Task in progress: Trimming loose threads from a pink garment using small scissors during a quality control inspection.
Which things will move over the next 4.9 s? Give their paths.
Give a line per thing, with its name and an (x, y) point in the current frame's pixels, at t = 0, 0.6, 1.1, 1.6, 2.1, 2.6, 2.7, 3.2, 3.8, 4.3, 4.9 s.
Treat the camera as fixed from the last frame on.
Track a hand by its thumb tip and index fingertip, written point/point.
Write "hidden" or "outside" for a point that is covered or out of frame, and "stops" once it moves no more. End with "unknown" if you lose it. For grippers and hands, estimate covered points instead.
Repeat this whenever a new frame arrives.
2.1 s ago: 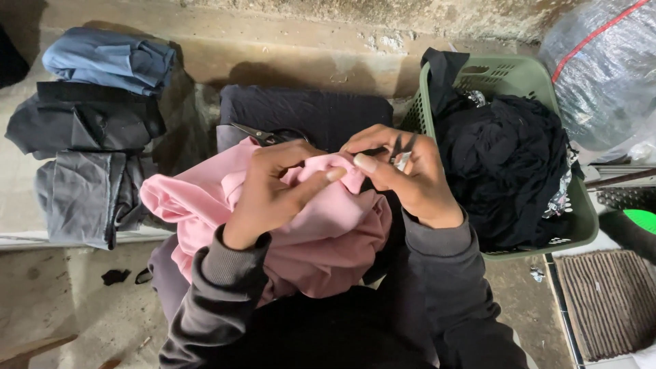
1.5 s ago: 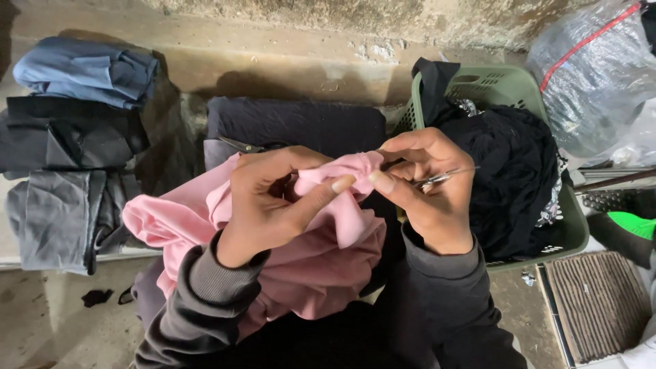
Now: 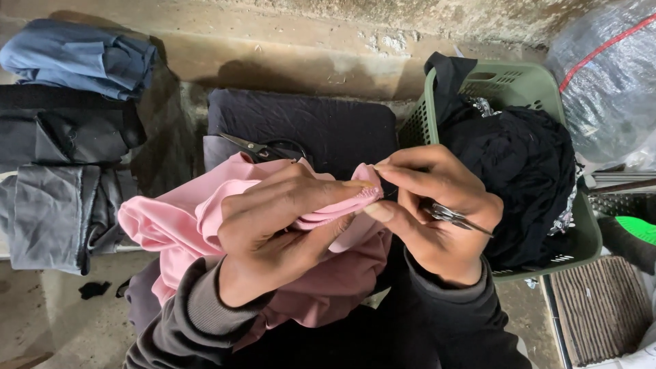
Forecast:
pink garment: (282, 241) (281, 242) (290, 241) (283, 242) (283, 241) (284, 241) (284, 241) (285, 242) (288, 242) (297, 247) (300, 242)
small metal thread snips: (451, 216) (454, 213) (396, 206) (385, 198) (383, 198) (384, 200) (383, 200) (380, 199) (380, 198) (419, 205) (438, 188)
left hand: (350, 202)/(359, 184) (361, 208)/(367, 182) (339, 195)/(337, 172) (349, 204)/(341, 177) (351, 209)/(342, 184) (357, 216)/(342, 185) (358, 216)/(343, 185) (363, 217)/(343, 189) (361, 211)/(343, 186) (334, 196)/(324, 175) (339, 190)/(350, 158)
right hand: (374, 198)/(385, 170) (380, 191)/(387, 190) (400, 215)/(396, 174) (393, 206)/(388, 174) (393, 207)/(388, 182) (392, 210)/(385, 176) (393, 211)/(387, 177) (393, 208)/(384, 179) (393, 206)/(385, 181) (432, 220)/(395, 124) (386, 190)/(381, 190)

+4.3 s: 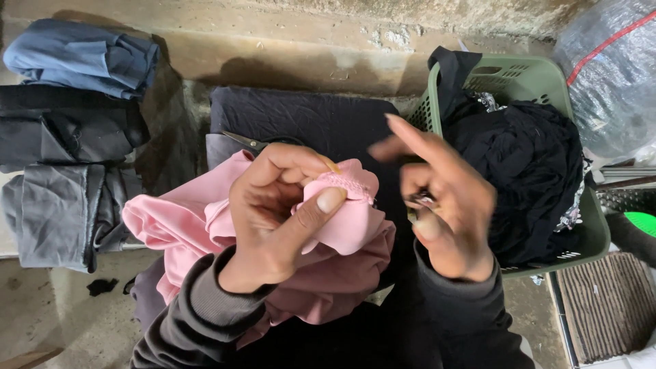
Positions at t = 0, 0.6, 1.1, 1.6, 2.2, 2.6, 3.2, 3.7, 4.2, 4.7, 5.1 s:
pink garment: (297, 246) (300, 240) (288, 234) (279, 233) (272, 229) (272, 229) (281, 235) (288, 233) (294, 232) (294, 231) (294, 247)
small metal thread snips: (420, 203) (441, 185) (413, 200) (406, 191) (381, 201) (378, 203) (405, 184) (400, 177) (406, 187) (416, 181) (422, 171)
left hand: (334, 194)/(324, 173) (339, 188)/(350, 155) (362, 202)/(363, 187) (356, 204)/(348, 192) (359, 210)/(348, 202) (355, 212)/(348, 201) (350, 204)/(344, 191) (278, 132)/(281, 122) (290, 128)/(305, 127) (268, 120)/(285, 117) (364, 192)/(305, 209)
right hand: (433, 218)/(396, 121) (387, 187)/(383, 188) (427, 207)/(407, 168) (420, 195)/(418, 170) (396, 210)/(390, 181) (393, 210)/(391, 188) (417, 185)/(404, 172) (365, 204)/(368, 201) (344, 226)/(373, 209) (349, 205)/(367, 183) (378, 158)/(396, 192)

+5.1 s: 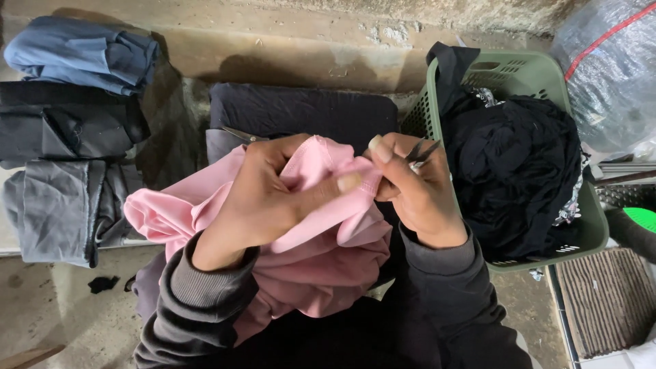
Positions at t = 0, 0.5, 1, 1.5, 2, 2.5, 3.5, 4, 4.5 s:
pink garment: (292, 236) (276, 209) (281, 203) (269, 251) (277, 232) (277, 247) (218, 261) (236, 268) (229, 266)
small metal thread snips: (418, 160) (406, 184) (417, 179) (439, 174) (400, 259) (382, 271) (367, 349) (336, 334) (341, 301)
left hand: (361, 180)/(303, 197) (208, 85)/(218, 99) (218, 76)/(193, 83) (353, 231)/(321, 262) (223, 190)/(238, 194) (219, 258)/(228, 220) (52, 250)/(49, 205) (170, 317)/(145, 294) (265, 320)/(270, 314)
right hand: (374, 147)/(393, 181) (370, 221)/(371, 214) (372, 200)/(395, 203) (379, 182)/(375, 175) (350, 279)/(352, 267) (340, 311)/(326, 266) (328, 364)/(333, 353) (306, 343)/(299, 338) (315, 341)/(327, 329)

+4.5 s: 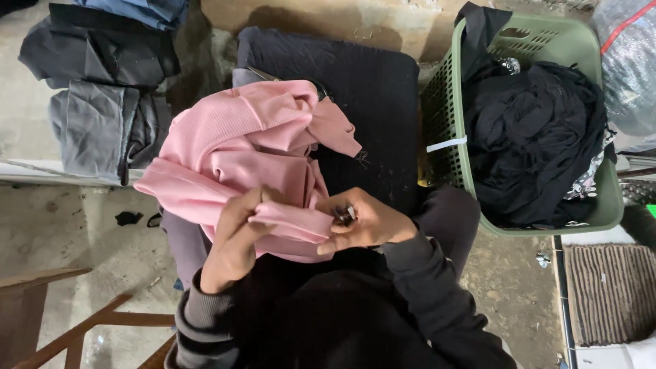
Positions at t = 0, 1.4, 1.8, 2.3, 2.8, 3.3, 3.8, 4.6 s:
pink garment: (246, 169) (287, 150) (252, 163) (274, 175) (279, 172) (256, 159) (260, 171) (257, 167)
small metal thread snips: (345, 214) (454, 153) (399, 134) (402, 154) (418, 155) (415, 144) (380, 123) (370, 131)
left hand: (275, 223)/(279, 220) (190, 62)/(195, 70) (356, 169)/(352, 153) (304, 118)/(305, 145) (302, 113)/(309, 122) (348, 196)/(351, 149) (295, 255)/(286, 240) (325, 214)/(319, 208)
right hand: (318, 246)/(330, 238) (387, 149)/(425, 154) (347, 148)/(362, 148) (371, 180)/(374, 164) (366, 169)/(363, 157) (369, 149)/(363, 137) (376, 127)/(384, 119) (272, 193)/(261, 193)

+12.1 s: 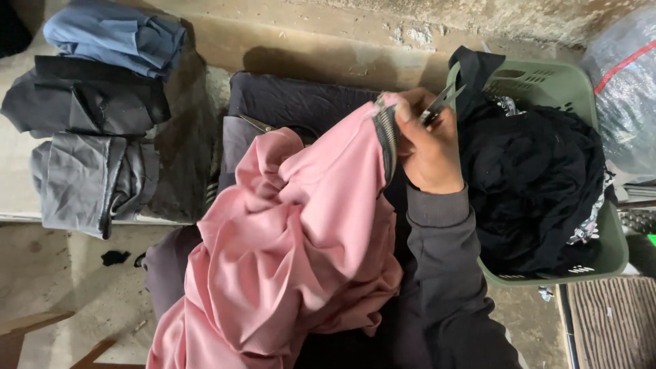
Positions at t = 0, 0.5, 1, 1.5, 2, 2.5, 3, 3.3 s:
pink garment: (292, 241) (304, 234) (318, 231) (341, 219) (323, 216) (318, 216) (314, 218) (313, 221)
small metal thread snips: (439, 105) (458, 102) (450, 121) (454, 115) (444, 154) (405, 144) (392, 167) (386, 174)
right hand: (397, 104)/(396, 104) (428, 92)/(424, 100) (415, 126)/(410, 123) (408, 124)/(398, 125) (403, 159)/(408, 117) (429, 165)/(383, 127) (396, 176)/(389, 148) (394, 181)/(385, 159)

